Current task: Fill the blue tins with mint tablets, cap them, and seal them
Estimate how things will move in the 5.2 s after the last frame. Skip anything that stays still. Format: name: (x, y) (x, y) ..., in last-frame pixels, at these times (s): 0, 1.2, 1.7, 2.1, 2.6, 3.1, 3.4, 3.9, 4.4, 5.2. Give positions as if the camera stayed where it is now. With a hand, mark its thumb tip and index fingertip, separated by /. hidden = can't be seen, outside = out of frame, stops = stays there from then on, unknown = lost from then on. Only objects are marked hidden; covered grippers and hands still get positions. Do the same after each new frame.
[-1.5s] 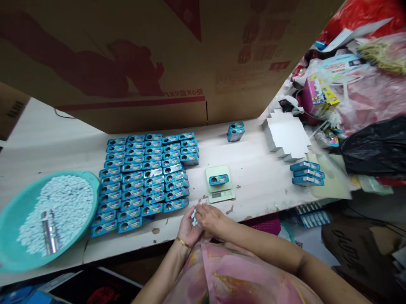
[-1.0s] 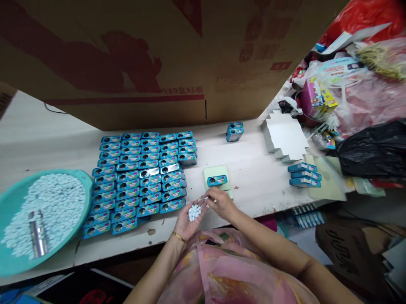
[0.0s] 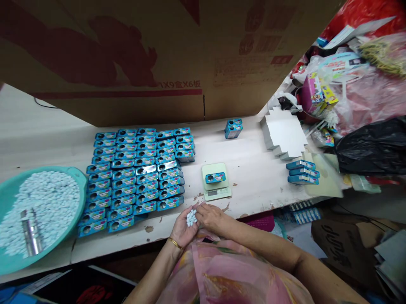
blue mint tin: (215, 177) (210, 175) (186, 161) stops
blue mint tin: (233, 130) (233, 130) (233, 130) (232, 133) (223, 171) (227, 171) stops
handful of mint tablets: (191, 218) (177, 228) (191, 209) (195, 206) (199, 202) (198, 216) (198, 218) (204, 196) (203, 206) (205, 208)
left hand: (193, 207)/(197, 204) (180, 218)/(180, 218) (195, 200)/(196, 198) (209, 177)/(209, 175) (201, 193)/(204, 191) (202, 205)/(204, 205) (201, 207)/(203, 207) (206, 187)/(210, 184) (203, 195)/(208, 192) (206, 196)/(209, 194)
right hand: (200, 220)/(196, 216) (211, 179)/(208, 171) (204, 151)/(201, 147) (234, 133)/(232, 134) (225, 175)/(221, 173) (205, 220)/(202, 212) (204, 220)/(202, 213) (221, 181)/(217, 178) (211, 197)/(206, 191) (210, 206)/(205, 202)

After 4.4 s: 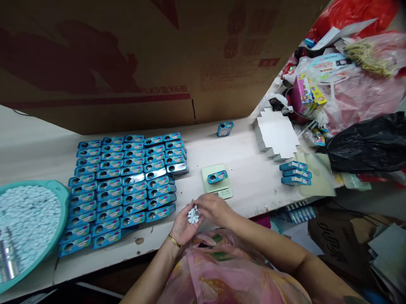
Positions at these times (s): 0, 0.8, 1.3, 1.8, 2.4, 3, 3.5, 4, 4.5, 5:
handful of mint tablets: (193, 216) (196, 218) (196, 205) (192, 225) (191, 216) (193, 228) (192, 228) (195, 223) stops
left hand: (194, 204)/(198, 200) (197, 205)/(200, 203) (197, 195)/(203, 191) (195, 212)/(200, 207) (193, 205)/(200, 200) (198, 216)/(203, 214) (197, 216)/(202, 215) (196, 211)/(203, 208) (195, 211)/(204, 207) (196, 208)/(200, 207)
right hand: (201, 206)/(195, 201) (201, 216)/(196, 211) (214, 183)/(209, 181) (200, 226)/(195, 221) (214, 179)/(210, 178) (197, 236)/(196, 235) (204, 203)/(201, 200) (207, 200)/(202, 195) (201, 227)/(198, 223) (197, 222)/(195, 222)

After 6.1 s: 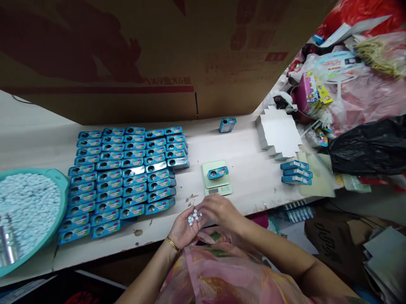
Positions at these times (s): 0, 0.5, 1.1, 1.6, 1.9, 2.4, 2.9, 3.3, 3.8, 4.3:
blue mint tin: (218, 172) (218, 172) (218, 172) (218, 172) (218, 172) (216, 174) (217, 173) (217, 173) (214, 175) (180, 170)
handful of mint tablets: (193, 218) (191, 224) (197, 203) (189, 222) (189, 223) (192, 209) (197, 206) (205, 201) (185, 209) (171, 221)
left hand: (195, 207)/(199, 207) (196, 210)/(200, 212) (198, 194)/(204, 191) (191, 215)/(194, 208) (190, 219)/(191, 211) (190, 202)/(196, 199) (199, 203)/(200, 194) (208, 194)/(213, 189) (188, 201)/(191, 195) (175, 213)/(175, 206)
right hand: (207, 208)/(202, 203) (199, 227)/(194, 219) (217, 181)/(212, 179) (235, 178)/(231, 175) (231, 176)/(227, 174) (216, 182)/(214, 171) (200, 203)/(195, 199) (206, 196)/(205, 195) (215, 178)/(211, 169) (206, 145)/(203, 138)

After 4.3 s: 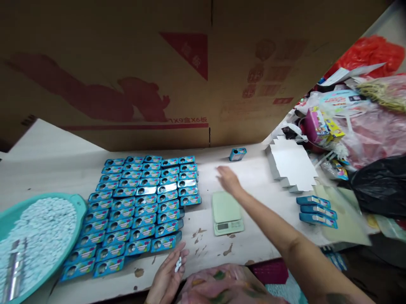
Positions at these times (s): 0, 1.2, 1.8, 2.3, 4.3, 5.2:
handful of mint tablets: (178, 264) hidden (201, 258) (222, 211) hidden hidden
handful of mint tablets: hidden hidden hidden hidden (43, 289) (206, 235)
left hand: (183, 254)/(183, 244) (191, 250)/(200, 247) (200, 247)/(205, 245) (220, 214)/(222, 211) (77, 267)/(66, 277) (205, 223)/(210, 222)
right hand: (218, 176)/(215, 169) (195, 272)/(189, 263) (205, 258)/(198, 255) (225, 211)/(221, 210) (186, 290)/(183, 287) (212, 236)/(205, 232)

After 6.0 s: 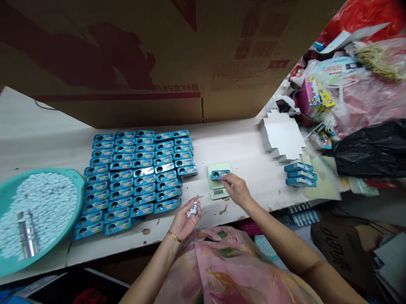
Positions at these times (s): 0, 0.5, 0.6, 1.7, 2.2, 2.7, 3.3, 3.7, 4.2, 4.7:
blue mint tin: (220, 175) (220, 175) (220, 175) (220, 175) (220, 175) (216, 176) (185, 180) (185, 179) (186, 179) (189, 176)
teal basin of mint tablets: (36, 220) (36, 220) (36, 220) (36, 220) (36, 220) (36, 220) (36, 220) (36, 220) (36, 220) (6, 230)
handful of mint tablets: (192, 209) (192, 216) (192, 218) (188, 213) (182, 227) (178, 230) (183, 224) (184, 218) (120, 223) hidden
right hand: (221, 184)/(216, 182) (198, 222)/(194, 218) (199, 221)/(196, 217) (235, 176)/(230, 174) (229, 178)/(228, 167) (219, 181)/(216, 171) (191, 185)/(188, 175) (187, 208)/(184, 208) (182, 181)/(177, 180) (219, 208)/(219, 205)

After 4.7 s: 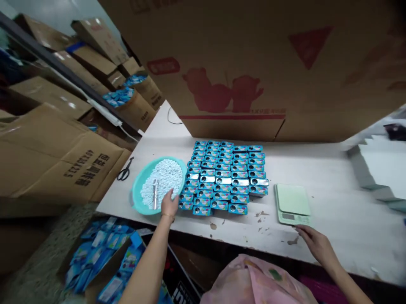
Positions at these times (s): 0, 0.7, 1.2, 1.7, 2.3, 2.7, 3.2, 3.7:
pale green digital scale: (294, 205) (294, 205) (294, 204) (292, 201) outside outside (344, 153) (348, 157)
teal basin of mint tablets: (159, 185) (142, 177) (175, 165) stops
left hand: (180, 195)/(179, 189) (163, 184)/(164, 181) (237, 207)/(238, 199) unknown
right hand: (300, 231)/(297, 229) (278, 240)/(275, 238) (311, 212)/(318, 207) (315, 210)/(316, 202) outside outside (365, 159)/(366, 153) unknown

